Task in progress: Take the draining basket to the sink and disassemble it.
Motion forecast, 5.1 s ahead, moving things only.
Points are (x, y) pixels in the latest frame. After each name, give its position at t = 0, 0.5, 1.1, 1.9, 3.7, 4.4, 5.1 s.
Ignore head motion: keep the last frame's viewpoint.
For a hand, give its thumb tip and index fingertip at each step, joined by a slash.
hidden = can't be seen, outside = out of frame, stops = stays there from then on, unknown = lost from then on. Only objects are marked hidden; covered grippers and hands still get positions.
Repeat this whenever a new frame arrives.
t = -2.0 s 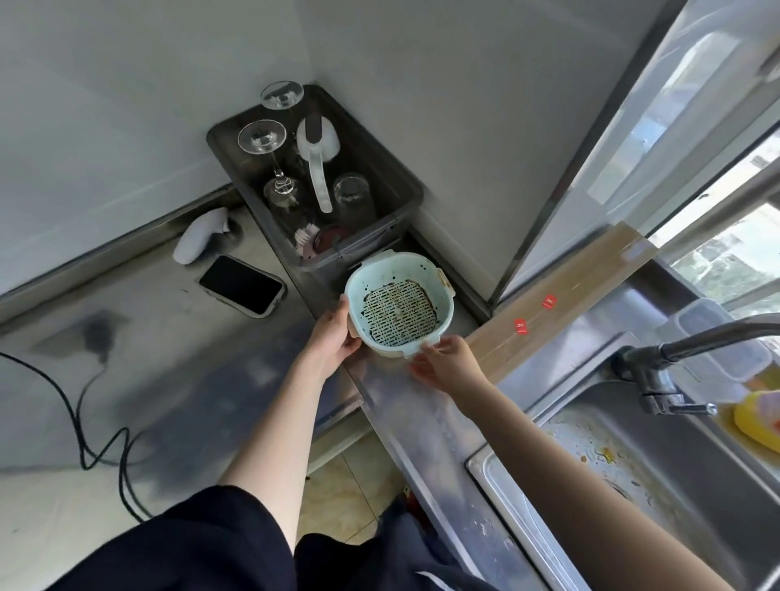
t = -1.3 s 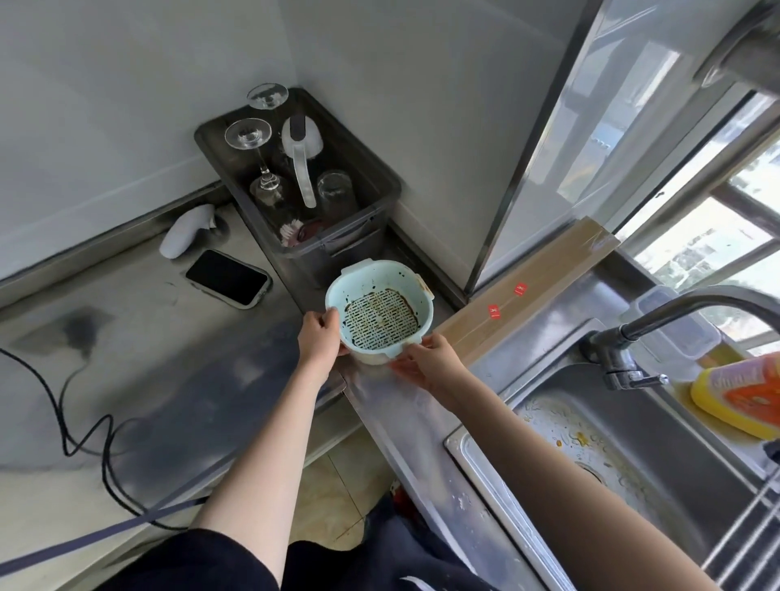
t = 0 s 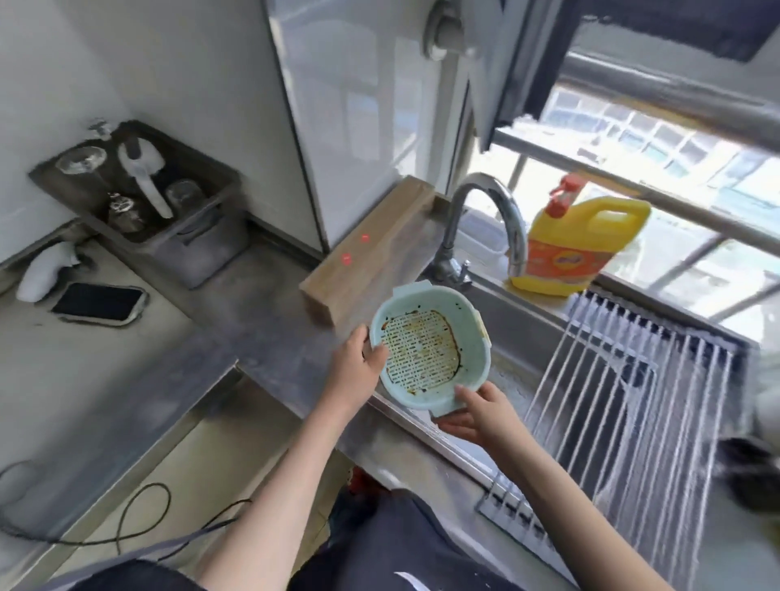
mint green strainer basket: (429, 347) (463, 350) (449, 309) (486, 289) (530, 260) stops
cream strainer basket: hidden hidden hidden (435, 362) (432, 332) (440, 350) (457, 351)
transparent plastic basin: (422, 362) (442, 371) (436, 352) (424, 372) (418, 331) (425, 347) (420, 331)
left hand: (383, 344)/(381, 339) (407, 334)/(433, 353) (411, 312)/(420, 333) (417, 328)/(405, 338) (405, 317)/(391, 305) (412, 326)/(405, 319) (415, 319)/(403, 314)
right hand: (455, 386)/(448, 384) (493, 399)/(479, 400) (482, 372)/(471, 388) (507, 371)/(492, 374) (493, 377)/(485, 381) (473, 376)/(478, 374) (483, 381)/(486, 379)

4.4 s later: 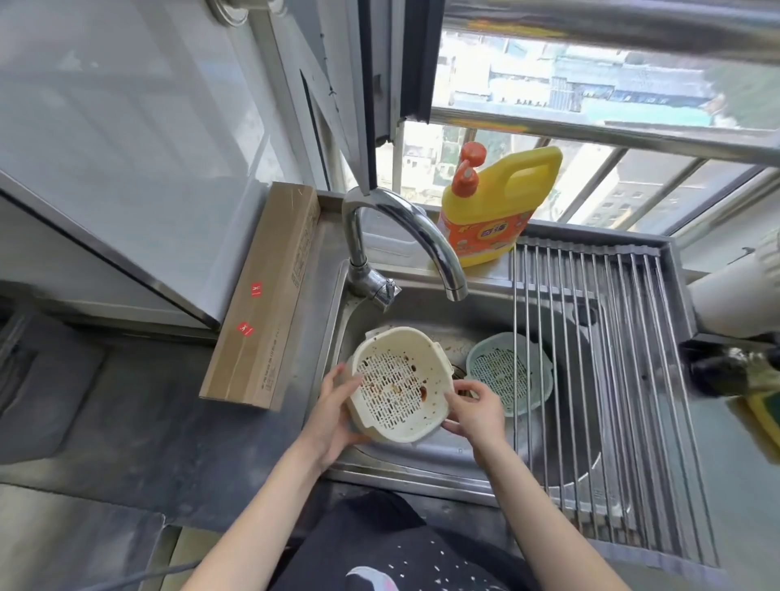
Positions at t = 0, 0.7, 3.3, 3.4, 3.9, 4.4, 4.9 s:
cream strainer basket: (401, 384) (419, 375) hidden (501, 422) (525, 386) (509, 380) (509, 380)
transparent plastic basin: (385, 392) (372, 376) (390, 366) (390, 368) (395, 368) (406, 371) (408, 347)
left hand: (360, 378)/(348, 364) (360, 368)/(343, 358) (381, 351)/(357, 345) (379, 356)/(364, 349) (382, 357)/(369, 353) (388, 357)/(371, 360) (417, 376)/(380, 316)

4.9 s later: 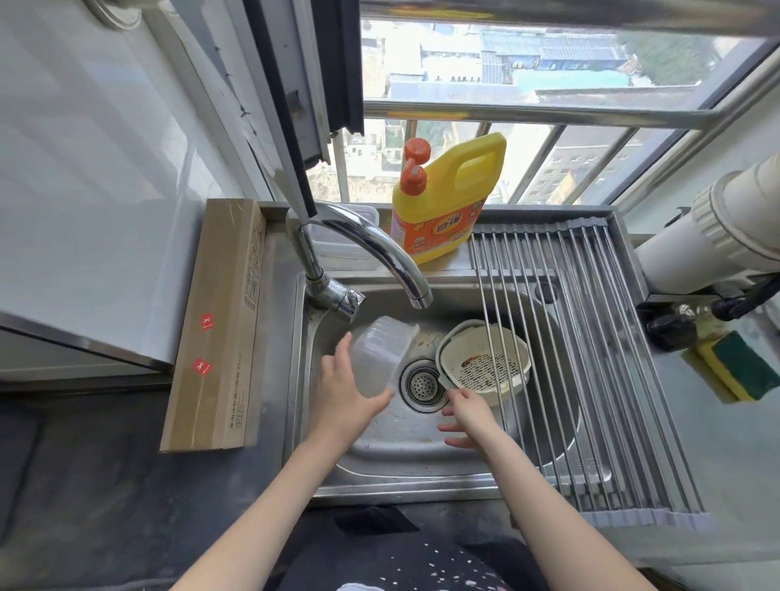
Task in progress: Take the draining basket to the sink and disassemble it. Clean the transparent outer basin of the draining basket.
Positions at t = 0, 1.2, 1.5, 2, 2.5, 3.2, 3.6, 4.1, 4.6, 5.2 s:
transparent plastic basin: (380, 356) (397, 404) (400, 406) (401, 383) (403, 382) (404, 382) (409, 375) (470, 364) (479, 320) (422, 246)
left hand: (394, 385)/(347, 328) (348, 404)/(355, 409) (351, 407)/(354, 414) (354, 385)/(356, 389) (354, 375)/(360, 379) (352, 383)/(367, 378) (358, 382)/(371, 372) (417, 359)/(434, 334) (435, 307)/(441, 308) (358, 222)/(365, 235)
right hand: (453, 392)/(446, 394) (368, 300)/(348, 291) (356, 304)/(344, 304) (355, 303)/(360, 313) (354, 309)/(362, 321) (367, 316)/(374, 326) (366, 312)/(358, 322) (465, 293)/(449, 289) (521, 236)/(505, 232) (393, 137)/(386, 161)

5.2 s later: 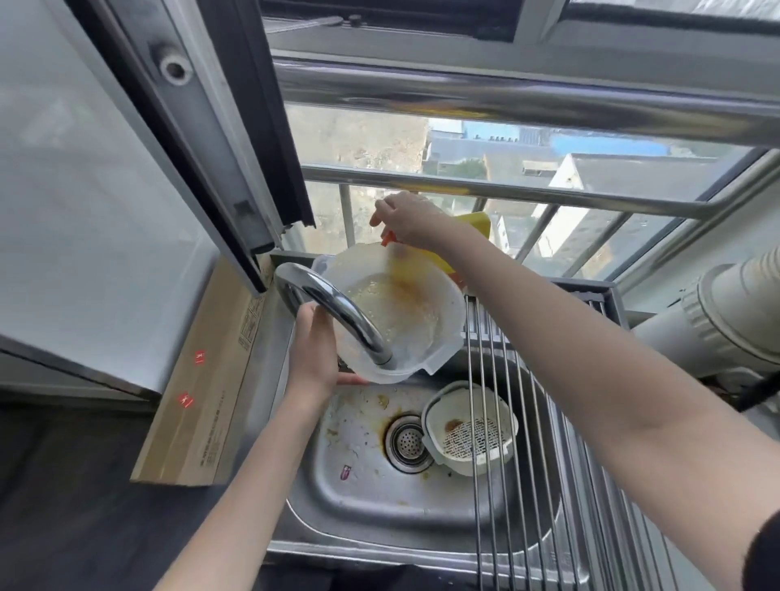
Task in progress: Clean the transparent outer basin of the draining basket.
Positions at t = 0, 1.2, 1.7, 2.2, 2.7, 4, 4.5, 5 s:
transparent plastic basin: (392, 312) (355, 402) (389, 432) (387, 433) (390, 442) (367, 447) (373, 455) (381, 414)
left hand: (328, 287)/(344, 295) (308, 394)/(321, 385) (331, 441)/(351, 414) (338, 438)/(351, 418) (343, 416)/(351, 430) (352, 398)/(331, 431) (365, 400)/(349, 419) (357, 437)/(363, 430)
right hand: (384, 208)/(379, 227) (386, 383)/(379, 355) (381, 447)/(358, 405) (378, 446)/(363, 409) (384, 462)/(371, 431) (372, 380)/(386, 377) (389, 395)/(395, 394) (427, 422)/(428, 380)

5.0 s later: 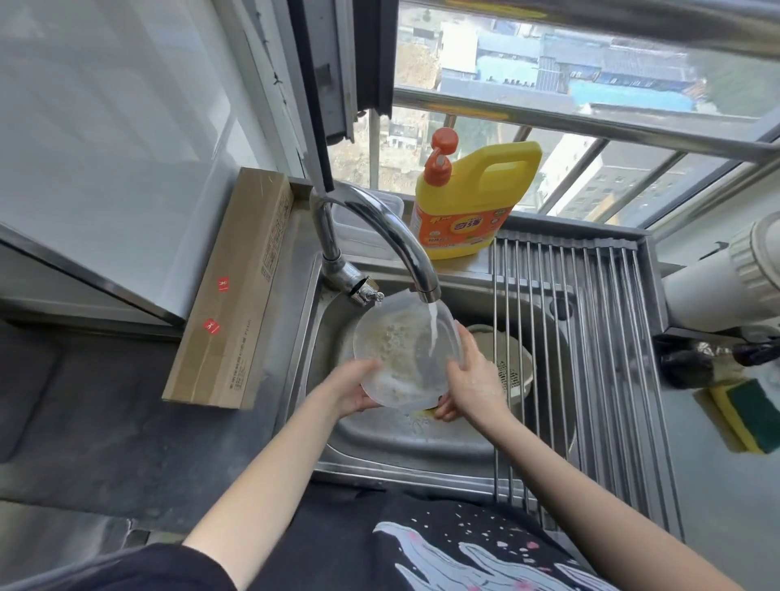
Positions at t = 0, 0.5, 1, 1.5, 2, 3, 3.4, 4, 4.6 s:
transparent plastic basin: (407, 350) (414, 360) (412, 361) (396, 365) (403, 368) (386, 337) (396, 358) (407, 364) (424, 353)
left hand: (381, 371)/(387, 365) (371, 344)/(374, 362) (370, 359)/(379, 376) (363, 373)/(370, 372) (361, 367)/(367, 353) (355, 340)/(350, 329) (366, 363)/(364, 353) (375, 335)/(380, 321) (384, 336)/(388, 327)
right hand: (456, 358)/(457, 318) (414, 375)/(417, 331) (402, 378)/(392, 345) (396, 371)/(384, 349) (410, 391)/(378, 361) (428, 333)/(396, 293) (444, 345)/(431, 328) (453, 346)/(446, 321) (400, 384)/(389, 342)

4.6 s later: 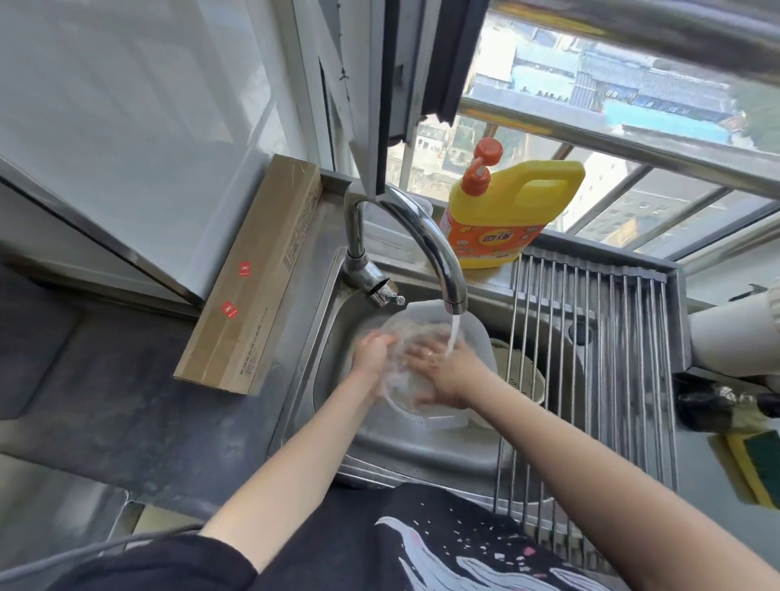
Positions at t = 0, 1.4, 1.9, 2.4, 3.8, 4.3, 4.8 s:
transparent plastic basin: (436, 362) (413, 359) (450, 369) (441, 356) (434, 365) stops
left hand: (398, 340)/(402, 331) (378, 336)/(387, 346) (396, 327)/(417, 345) (408, 341)/(411, 344) (388, 357)/(398, 340) (387, 364)/(400, 334) (387, 363)/(387, 349)
right hand: (409, 390)/(402, 346) (442, 310)/(446, 323) (497, 348)/(482, 356) (500, 346)/(485, 350) (412, 399)/(391, 361) (464, 339)/(470, 340) (471, 356)/(472, 363)

